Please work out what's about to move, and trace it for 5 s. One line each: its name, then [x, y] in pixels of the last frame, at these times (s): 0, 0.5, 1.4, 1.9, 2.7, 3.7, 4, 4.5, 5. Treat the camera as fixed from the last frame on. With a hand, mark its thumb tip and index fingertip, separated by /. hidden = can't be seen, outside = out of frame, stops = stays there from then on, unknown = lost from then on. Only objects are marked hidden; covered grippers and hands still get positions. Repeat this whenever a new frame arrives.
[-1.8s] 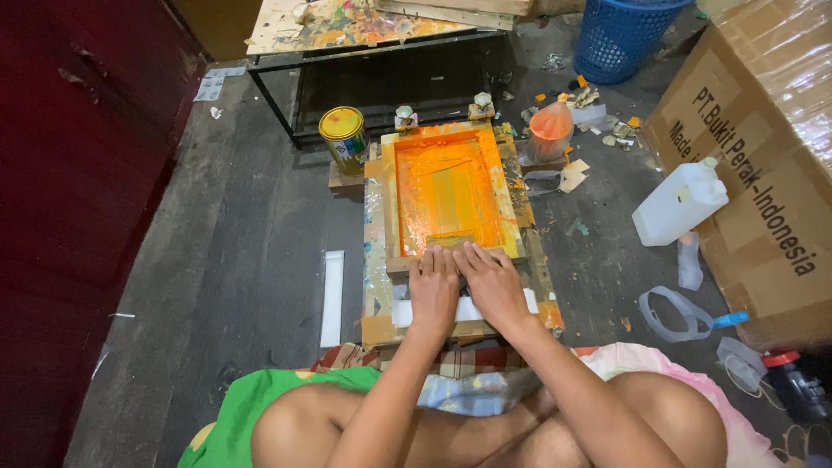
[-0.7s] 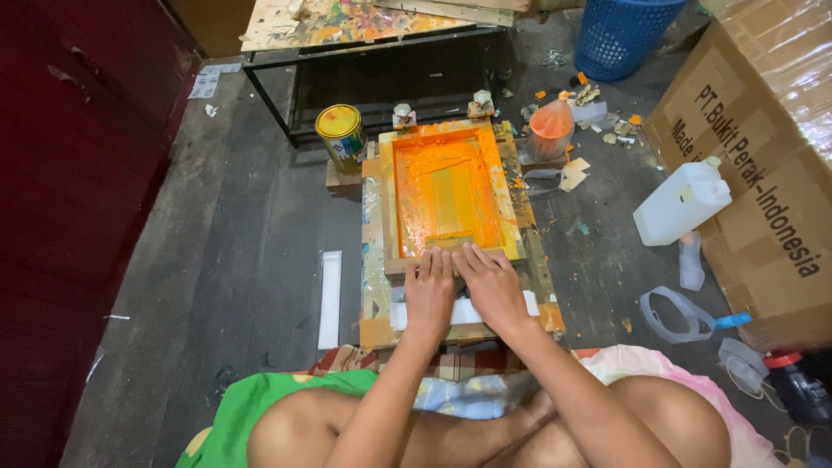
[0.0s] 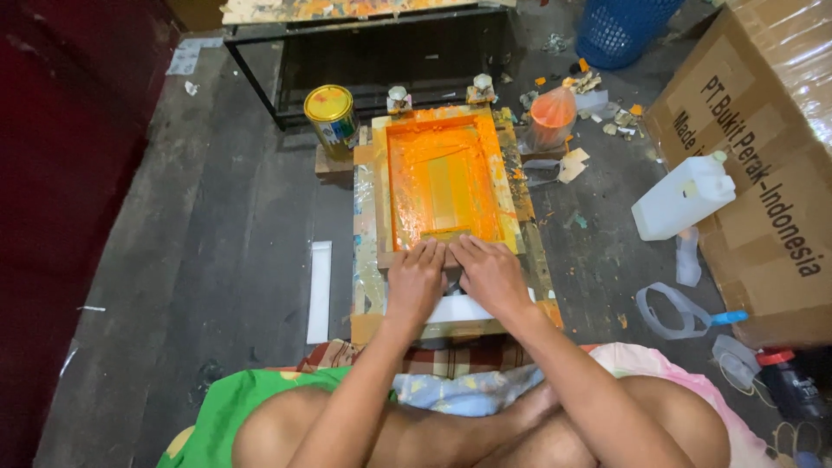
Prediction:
wooden squeegee: [447, 243] [445, 252] [441, 164] [448, 215] [446, 251] stops
left hand: [438, 268]/[442, 244] [432, 259]/[435, 256] [427, 167]/[433, 153] [430, 222]/[436, 218] [433, 259]/[437, 257] [444, 273]/[446, 250] [443, 271]/[446, 250] [441, 268]/[447, 252] [440, 275]/[444, 251]
right hand: [464, 269]/[452, 245] [467, 261]/[458, 249] [455, 168]/[448, 159] [471, 214]/[464, 221] [465, 263]/[449, 248] stops

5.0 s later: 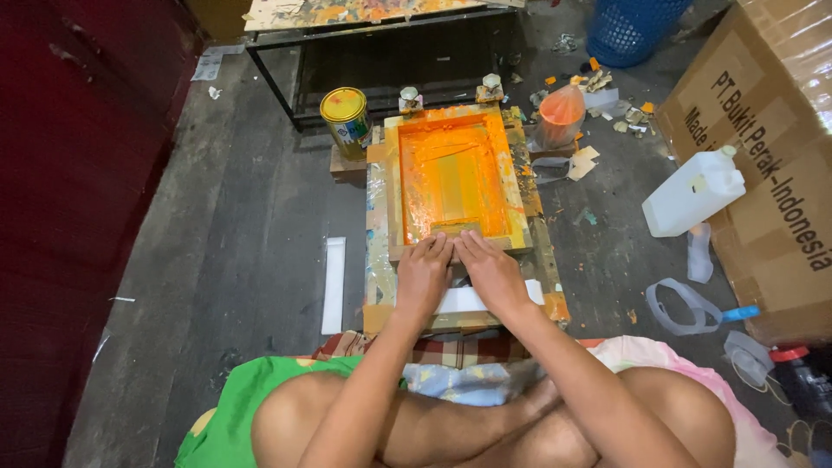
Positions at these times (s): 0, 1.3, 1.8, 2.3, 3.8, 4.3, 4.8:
wooden squeegee: [455, 234] [454, 230] [450, 163] [451, 174] [457, 236] stops
left hand: [449, 264]/[453, 240] [445, 233]/[451, 225] [443, 169]/[447, 154] [441, 179]/[449, 167] [449, 252]/[453, 250] [450, 256]/[454, 250] [451, 261]/[454, 243]
right hand: [473, 257]/[455, 238] [473, 235]/[454, 219] [467, 168]/[454, 155] [467, 173]/[455, 165] [471, 253]/[461, 244] stops

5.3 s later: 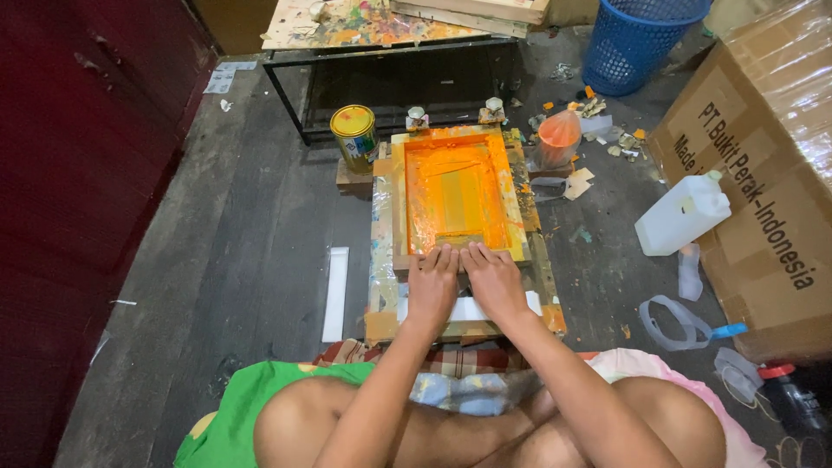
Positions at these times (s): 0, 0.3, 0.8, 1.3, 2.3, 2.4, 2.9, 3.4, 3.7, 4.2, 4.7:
wooden squeegee: [459, 246] [459, 246] [457, 244] [461, 244] [453, 181] [454, 194] [459, 239] stops
left hand: [453, 269]/[457, 250] [454, 271]/[458, 250] [450, 261]/[456, 251] [450, 249]/[454, 242] [443, 180]/[449, 172] [445, 196]/[451, 187] [449, 248]/[451, 243] [448, 263]/[450, 255] [448, 259]/[454, 255] [459, 276]/[458, 248] [462, 279]/[458, 249]
right hand: [475, 266]/[462, 250] [476, 267]/[462, 249] [472, 271]/[462, 251] [475, 253]/[466, 241] [464, 182]/[453, 174] [469, 193]/[455, 186] [475, 248]/[464, 243] [481, 259]/[467, 252] [480, 261]/[463, 245] [477, 266]/[463, 247] [478, 268]/[464, 248]

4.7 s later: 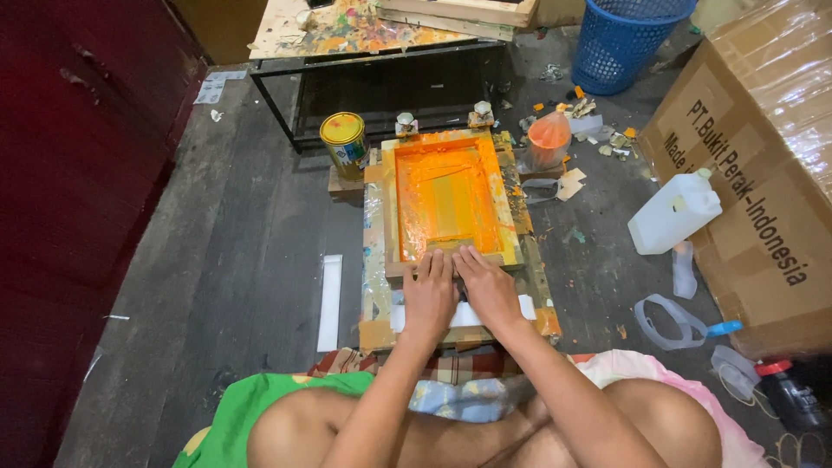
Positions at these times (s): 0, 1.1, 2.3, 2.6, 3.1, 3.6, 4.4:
wooden squeegee: [451, 250] [451, 249] [451, 255] [449, 244] [442, 189] [443, 193] [450, 259]
left hand: [453, 285]/[448, 255] [453, 283]/[448, 254] [444, 264]/[447, 248] [444, 251]/[442, 244] [438, 185]/[439, 184] [434, 186]/[436, 189] [442, 269]/[441, 262]
right hand: [469, 274]/[454, 254] [465, 281]/[456, 254] [464, 268]/[460, 260] [462, 255]/[460, 248] [451, 196]/[442, 181] [453, 196]/[441, 186] [463, 271]/[458, 262]

